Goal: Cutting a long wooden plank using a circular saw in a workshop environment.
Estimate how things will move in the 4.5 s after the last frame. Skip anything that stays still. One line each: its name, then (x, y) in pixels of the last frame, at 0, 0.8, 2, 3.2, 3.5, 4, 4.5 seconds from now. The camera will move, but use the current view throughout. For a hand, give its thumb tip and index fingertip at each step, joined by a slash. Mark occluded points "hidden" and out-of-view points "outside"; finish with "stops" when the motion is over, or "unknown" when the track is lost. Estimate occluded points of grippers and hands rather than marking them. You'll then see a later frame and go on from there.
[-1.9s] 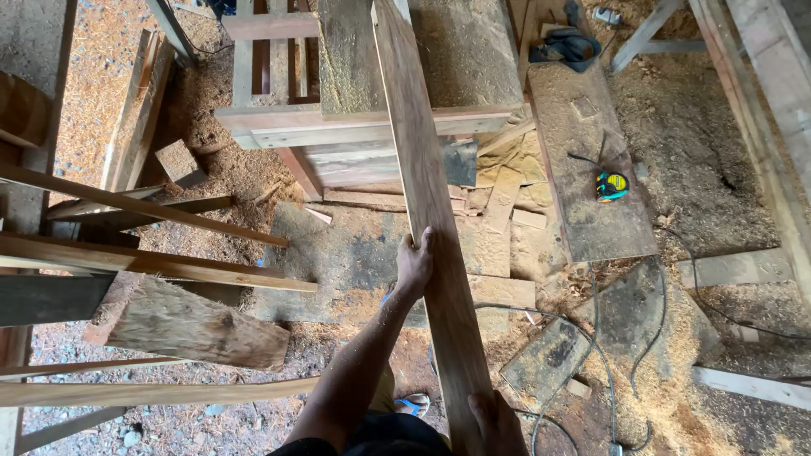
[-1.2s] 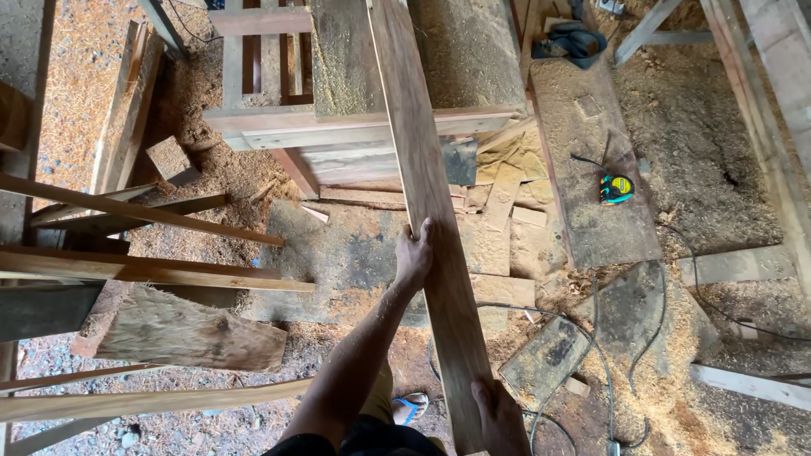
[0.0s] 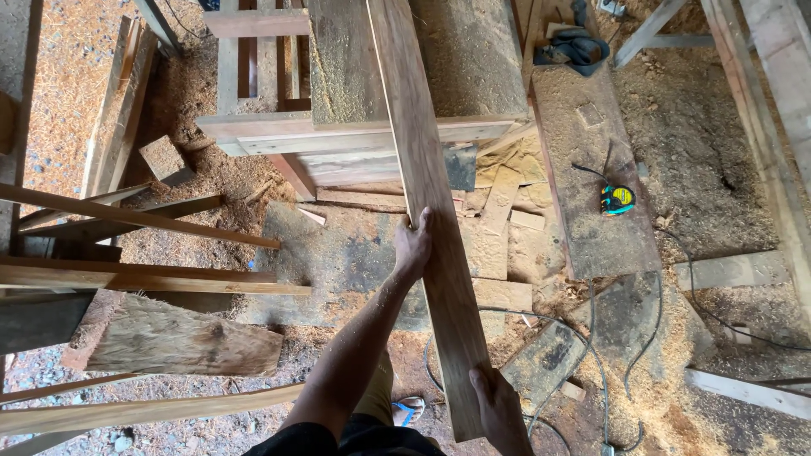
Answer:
long wooden plank: (427, 199) (429, 198) (432, 190) (434, 177) (436, 173) (432, 170) (430, 170)
left hand: (429, 209)/(416, 217) (430, 206)/(418, 217) (435, 197)/(428, 207) (437, 185)/(430, 201) (438, 183)/(425, 191) (435, 183)/(428, 189) (429, 179)/(420, 190)
right hand: (477, 370)/(480, 377) (478, 366)/(479, 372) (481, 354)/(477, 360) (488, 339)/(488, 348) (487, 335)/(487, 344) (479, 339)/(483, 340) (478, 332)/(479, 336)

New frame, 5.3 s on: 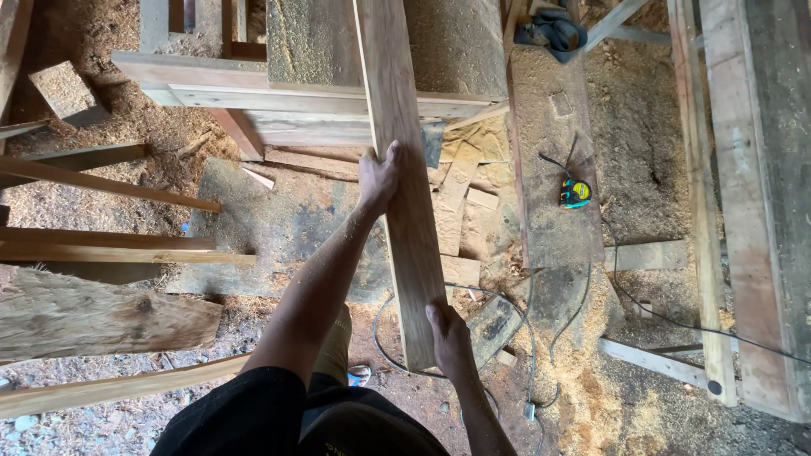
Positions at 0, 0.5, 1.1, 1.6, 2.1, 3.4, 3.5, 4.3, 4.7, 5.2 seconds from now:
long wooden plank: (397, 139) (399, 137) (402, 131) (402, 126) (403, 130) (415, 111) stops
left hand: (398, 141)/(379, 158) (399, 136)/(382, 151) (402, 134)/(389, 151) (401, 130)/(386, 145) (402, 127)/(390, 140) (421, 115)/(401, 135) (422, 116)/(401, 136) (414, 117)/(397, 137) stops
right hand: (433, 307)/(430, 311) (431, 300)/(430, 310) (438, 295)/(435, 296) (437, 291)/(434, 300) (438, 287)/(434, 298) (438, 240)/(441, 263) (440, 240)/(443, 261) (436, 237)/(435, 254) (441, 236)/(447, 259) (444, 237)/(451, 266)

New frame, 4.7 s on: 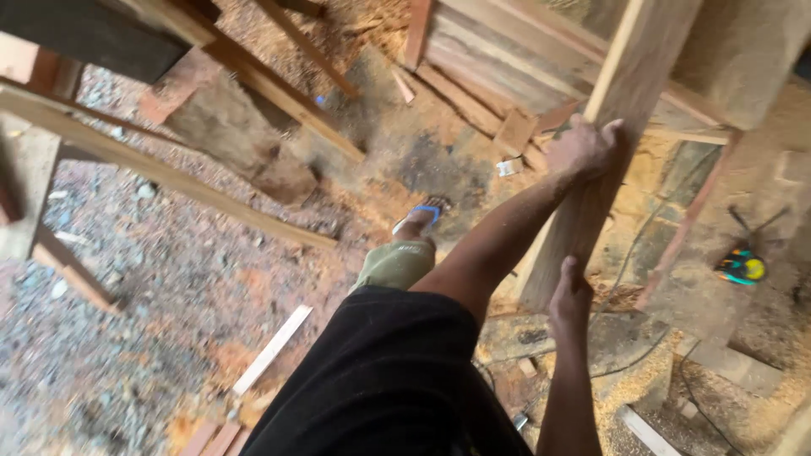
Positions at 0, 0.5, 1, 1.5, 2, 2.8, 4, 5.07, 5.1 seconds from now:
long wooden plank: (620, 114) (629, 114) (624, 123) (630, 111) (632, 106) (633, 102) (624, 100) (642, 77) (643, 77)
left hand: (619, 120)/(579, 133) (625, 125)/(584, 136) (622, 132)/(582, 141) (623, 125)/(585, 132) (629, 118)/(589, 132) (628, 114)/(590, 127) (619, 124)/(577, 143) (635, 108)/(597, 126) (635, 108)/(597, 126)
right hand: (575, 258)/(558, 279) (581, 262)/(563, 290) (577, 266)/(557, 287) (581, 257)/(557, 284) (583, 256)/(561, 281) (584, 250)/(564, 276) (585, 240)/(571, 262) (599, 228)/(587, 242) (599, 228)/(586, 242)

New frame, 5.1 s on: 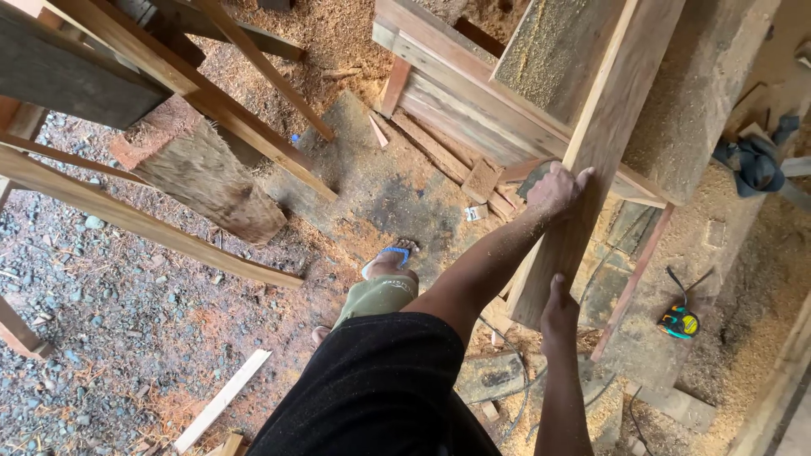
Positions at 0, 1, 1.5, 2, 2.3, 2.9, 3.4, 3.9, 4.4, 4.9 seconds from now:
long wooden plank: (601, 139) (602, 142) (601, 139) (603, 135) (606, 132) (608, 199) (479, 298) (546, 356) (467, 315) (469, 304)
left hand: (593, 166)/(560, 177) (594, 156)/(560, 171) (597, 150)/(560, 166) (599, 148)/(554, 162) (593, 161)/(555, 186) (560, 265)/(533, 272) (429, 402)/(413, 389) (544, 387)/(521, 374) (459, 314)/(456, 308) (459, 316)/(446, 308)
right hand: (562, 274)/(550, 284) (565, 264)/(547, 288) (570, 259)/(554, 278) (569, 253)/(551, 276) (575, 246)/(559, 268) (535, 339)/(523, 342) outside outside outside/(418, 440) outside/(414, 443)

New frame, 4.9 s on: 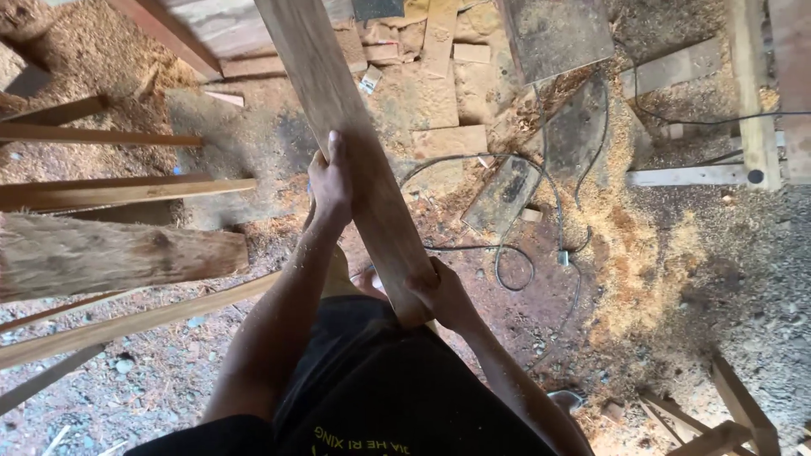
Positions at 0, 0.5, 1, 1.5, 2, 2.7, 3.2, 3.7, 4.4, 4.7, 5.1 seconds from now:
long wooden plank: (340, 120) (331, 102) (331, 78) (347, 67) (582, 199) (405, 90) (335, 103) (314, 114) (298, 102) (299, 94) (298, 83)
left hand: (335, 134)/(343, 148) (336, 127)/(329, 137) (341, 112)/(332, 129) (374, 107)/(340, 96) (590, 246)/(575, 166) (405, 77)/(392, 97) (318, 74)/(311, 100) (307, 123)/(298, 126) (302, 117)/(289, 126) (304, 108)/(297, 128) (302, 103)/(294, 123)
right hand: (405, 282)/(417, 268) (410, 271)/(413, 265) (403, 259)/(413, 258) (427, 268)/(438, 262) unknown

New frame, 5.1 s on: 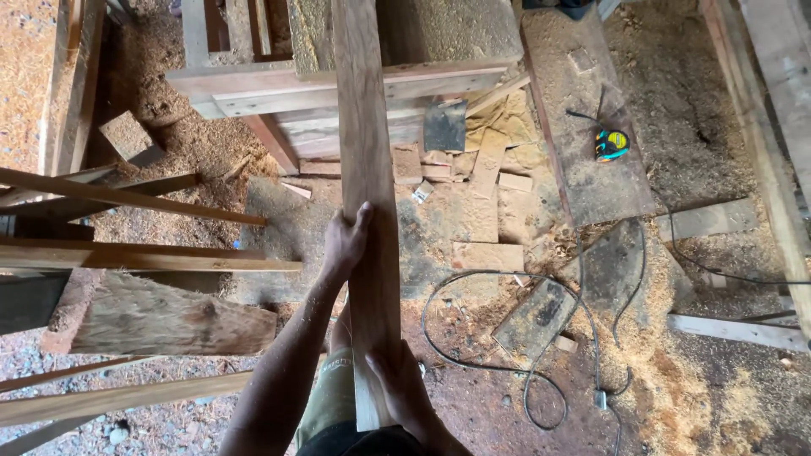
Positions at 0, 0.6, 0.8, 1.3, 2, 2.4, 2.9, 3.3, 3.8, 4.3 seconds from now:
long wooden plank: (369, 190) (369, 188) (369, 182) (371, 175) (370, 165) (370, 161) (370, 154) (371, 149) (378, 165) (376, 152)
left hand: (368, 205)/(356, 218) (369, 202)/(354, 217) (369, 195)/(354, 206) (371, 186)/(358, 198) (373, 179)/(359, 189) (373, 175)/(361, 189) (373, 168)/(364, 179) (375, 164)/(365, 180) (380, 181)/(365, 196) (378, 167)/(365, 176)
right hand: (370, 355)/(381, 349) (371, 353)/(381, 346) (372, 342)/(381, 336) (372, 330)/(382, 328) (374, 319)/(384, 319) (375, 348)/(385, 344) (423, 372)/(427, 368) (377, 370)/(385, 367) (386, 328)/(392, 329) (389, 336)/(393, 338)

